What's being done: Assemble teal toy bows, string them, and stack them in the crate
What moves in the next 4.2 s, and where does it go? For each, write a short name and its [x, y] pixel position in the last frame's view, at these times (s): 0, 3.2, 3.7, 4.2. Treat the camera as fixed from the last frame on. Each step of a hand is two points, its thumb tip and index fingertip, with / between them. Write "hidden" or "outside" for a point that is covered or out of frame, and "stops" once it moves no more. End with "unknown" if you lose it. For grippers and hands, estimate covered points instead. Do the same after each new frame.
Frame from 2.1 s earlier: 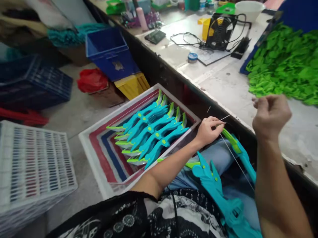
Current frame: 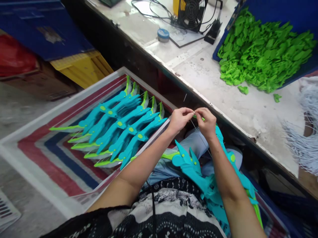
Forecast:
teal toy bow: [231, 159] [128, 133] [126, 135] [122, 128]
teal toy bow: [210, 188] [208, 192] [211, 188] [219, 155]
white bow string: [203, 139] [127, 126] [125, 128] [136, 119]
left hand: [194, 113]/[193, 114] [138, 137]/[135, 133] [134, 139]/[131, 133] [128, 129]/[127, 123]
right hand: [196, 112]/[194, 115] [207, 197]/[212, 177] [212, 196]/[215, 176] [220, 161]/[221, 144]

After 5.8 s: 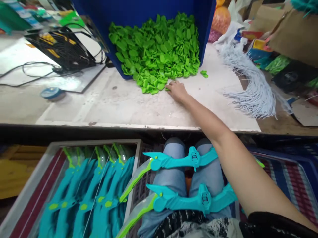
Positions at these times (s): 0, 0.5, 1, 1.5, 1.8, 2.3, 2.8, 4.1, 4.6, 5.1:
small green plastic cap: hidden hidden [206, 146] [195, 156] [194, 157] [195, 158] [194, 157] [196, 161] stops
small green plastic cap: hidden hidden [191, 101] [191, 101] [191, 101] [191, 101] [191, 101] [209, 207] [207, 203] [203, 200]
right hand: [167, 90]/[165, 88] [188, 97]/[187, 98] [206, 151]/[204, 148] [196, 159]/[196, 158] [194, 159]/[197, 150] [191, 162]/[193, 160] [191, 161]/[194, 165] [207, 202]/[203, 201] [205, 206]/[206, 188] [200, 207]/[203, 189]

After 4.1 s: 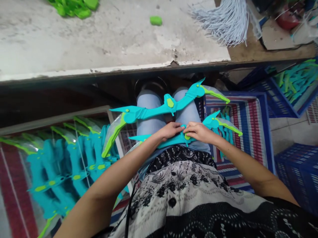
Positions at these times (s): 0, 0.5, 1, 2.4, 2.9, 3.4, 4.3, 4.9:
teal toy bow: [170, 106] [170, 106] [170, 106] [176, 113] outside [175, 109] [173, 105] [171, 104]
teal toy bow: [184, 135] [183, 135] [181, 133] [178, 130] hidden [176, 132] [177, 136] [177, 136]
small green plastic cap: [170, 103] [170, 103] [170, 103] [176, 108] hidden hidden hidden hidden
small green plastic cap: [156, 20] [156, 20] [156, 20] [156, 20] [156, 20] [156, 20] [163, 52] [174, 103]
left hand: [189, 128]/[183, 132] [189, 132]/[185, 132] [187, 132]/[183, 132] [179, 128]/[177, 123] unknown
right hand: [185, 134]/[182, 135] [185, 138]/[184, 127] [181, 140]/[182, 128] [177, 119]/[170, 107] [188, 31]/outside [178, 155]/[176, 146] [157, 53]/[156, 48] [169, 104]/[169, 100]

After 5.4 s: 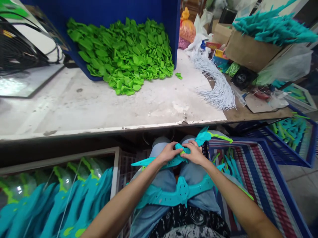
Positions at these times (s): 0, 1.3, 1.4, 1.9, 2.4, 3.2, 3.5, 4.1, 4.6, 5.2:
teal toy bow: [181, 152] [181, 155] [181, 153] [180, 153] [174, 152] [179, 157] [179, 157] [179, 157] [179, 157] [169, 152]
teal toy bow: [182, 192] [182, 192] [182, 192] [182, 192] [182, 192] [186, 190] [186, 191] [185, 190] [173, 188] [174, 192]
small green plastic cap: [182, 153] [182, 153] [182, 153] [182, 152] [175, 151] [180, 155] [180, 155] [180, 155] [180, 155] [170, 152]
small green plastic cap: hidden hidden hidden hidden hidden [188, 188] [188, 188] [186, 190] [173, 189] [171, 190]
left hand: [183, 149]/[180, 148] [183, 149]/[181, 148] [183, 150]/[180, 146] [181, 148]/[180, 145] [167, 151]/[168, 148] [192, 181]/[189, 182] [190, 179]/[189, 180] [189, 188]/[187, 182] [178, 184]/[177, 176] [173, 157]/[169, 147]
right hand: [180, 155]/[180, 146] [181, 154]/[181, 148] [181, 154]/[181, 147] [167, 122]/[166, 122] [127, 89]/[128, 94] [191, 194]/[190, 191] [190, 193]/[189, 190] [185, 194]/[187, 184] [221, 132]/[217, 131] [224, 105]/[226, 105]

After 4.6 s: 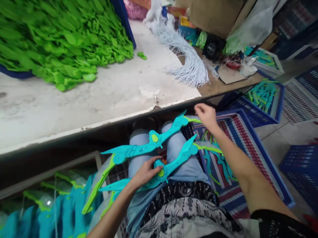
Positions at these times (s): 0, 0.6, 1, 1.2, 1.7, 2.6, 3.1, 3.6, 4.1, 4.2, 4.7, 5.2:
teal toy bow: [155, 140] [148, 141] [154, 143] [155, 139] [153, 140] [146, 142] [146, 142] [149, 141] [147, 143] stops
teal toy bow: [160, 171] [161, 175] [161, 175] [161, 175] [161, 175] [161, 175] [161, 175] [161, 175] [161, 175] [161, 175] [159, 174] [154, 175]
small green plastic cap: [155, 138] [149, 141] [153, 139] [155, 138] [152, 138] [146, 141] [146, 140] [149, 140] [146, 141] stops
small green plastic cap: [161, 173] [159, 174] [159, 174] [159, 174] [159, 174] [159, 174] [159, 174] [159, 174] [159, 174] [159, 174] [156, 174] [151, 175]
white bow string: hidden hidden [214, 98] [210, 103] [204, 109] [207, 108] [203, 108] [148, 145] [172, 150] stops
white bow string: hidden hidden [216, 98] [214, 103] [210, 108] [211, 108] [206, 108] [208, 104] [222, 114] [223, 115] [218, 125] [233, 163]
left hand: [163, 167]/[163, 160] [154, 145]/[149, 136] [171, 133]/[168, 129] [212, 129]/[209, 130] [210, 131]/[210, 136] [203, 130]/[205, 130] [208, 130]/[208, 131] unknown
right hand: [195, 108]/[192, 109] [197, 80]/[199, 80] [216, 114]/[216, 114] [213, 119]/[213, 120] [213, 128]/[210, 128] [211, 125]/[209, 127] [210, 123]/[207, 124] [210, 123]/[208, 124] [236, 143]/[233, 145] [236, 148]/[233, 149] [233, 162]/[232, 162] [233, 163]/[231, 164]

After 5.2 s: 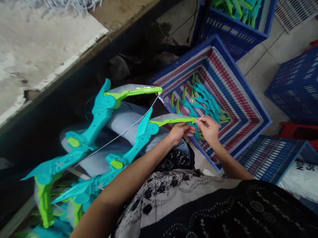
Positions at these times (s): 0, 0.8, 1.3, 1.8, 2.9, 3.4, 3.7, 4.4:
teal toy bow: [117, 165] [117, 165] [129, 157] [134, 151] [113, 167] [113, 166] [113, 166] [118, 169]
small green plastic cap: [117, 165] [117, 164] [130, 156] hidden hidden hidden hidden hidden
white bow string: [200, 119] [185, 112] [131, 153] [106, 189] outside outside outside outside
left hand: [192, 126]/[194, 125] [194, 124]/[193, 126] [33, 208]/[40, 215] outside/[88, 217] outside outside outside outside
right hand: [197, 120]/[196, 121] [192, 124]/[194, 111] [195, 119]/[197, 102] [121, 173]/[112, 171] [104, 182]/[108, 168] [104, 183]/[109, 168] [104, 183]/[109, 168] [107, 186]/[104, 175]

